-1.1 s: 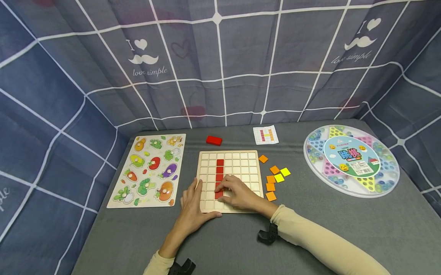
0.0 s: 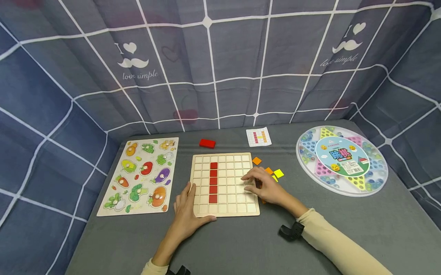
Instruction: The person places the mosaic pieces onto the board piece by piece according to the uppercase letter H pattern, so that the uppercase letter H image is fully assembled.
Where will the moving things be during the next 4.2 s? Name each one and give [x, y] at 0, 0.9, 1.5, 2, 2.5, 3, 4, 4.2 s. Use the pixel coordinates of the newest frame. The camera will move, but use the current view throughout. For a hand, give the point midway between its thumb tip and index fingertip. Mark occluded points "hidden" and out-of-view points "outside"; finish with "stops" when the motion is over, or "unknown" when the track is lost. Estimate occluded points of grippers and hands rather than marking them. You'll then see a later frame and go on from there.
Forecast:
yellow square tile: [275, 179] [273, 180] [272, 181] [272, 181] [273, 180] [261, 176] [223, 181] [223, 181]
right hand: [242, 186] [273, 182] [272, 182] [272, 182] [273, 181] [262, 179] [221, 184] [221, 184]

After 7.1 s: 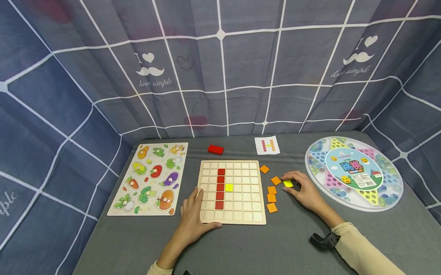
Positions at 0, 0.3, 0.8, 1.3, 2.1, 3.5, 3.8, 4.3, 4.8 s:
yellow square tile: [288, 183] [287, 184] [288, 185] [287, 184] [241, 184] [237, 186] stops
right hand: [282, 185] [284, 186] [284, 185] [283, 185] [238, 186] [233, 189] [233, 189] [235, 188] [260, 171]

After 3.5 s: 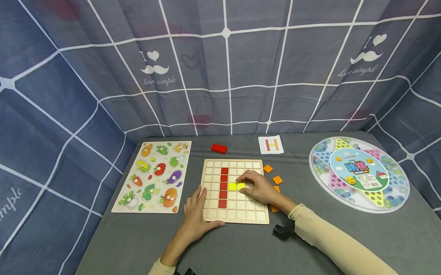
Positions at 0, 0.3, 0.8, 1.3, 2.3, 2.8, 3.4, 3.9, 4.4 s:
right hand: [236, 189] [237, 188] [239, 187] [263, 171] [267, 170] [268, 171] [269, 171] [268, 171] [263, 170]

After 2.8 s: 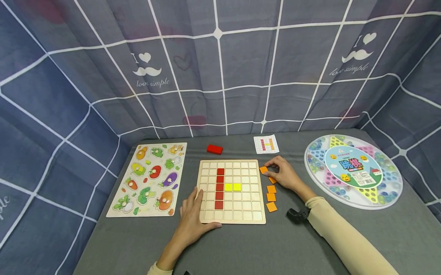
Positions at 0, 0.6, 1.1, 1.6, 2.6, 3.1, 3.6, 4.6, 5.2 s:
orange square tile: [263, 170] [264, 170] [263, 169] [258, 168] [245, 171] stops
right hand: [263, 171] [265, 171] [264, 170] [258, 170] [245, 173] [244, 174] [244, 173] [245, 171] [269, 174]

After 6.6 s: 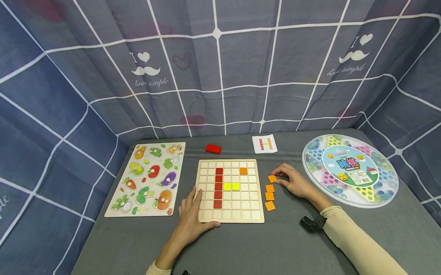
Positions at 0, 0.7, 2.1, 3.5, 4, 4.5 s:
orange square tile: [272, 178] [272, 178] [244, 178] stops
right hand: [273, 179] [272, 179] [245, 181] [250, 178] [269, 186] [270, 190]

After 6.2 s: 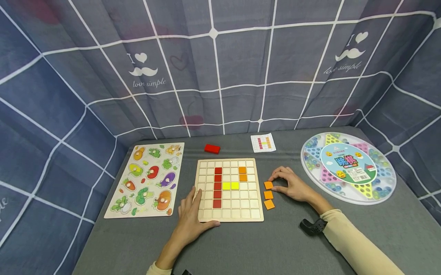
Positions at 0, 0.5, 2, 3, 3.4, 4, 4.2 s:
orange square tile: [269, 185] [262, 182] [243, 185] stops
right hand: [270, 188] [263, 185] [244, 188] [268, 194] stops

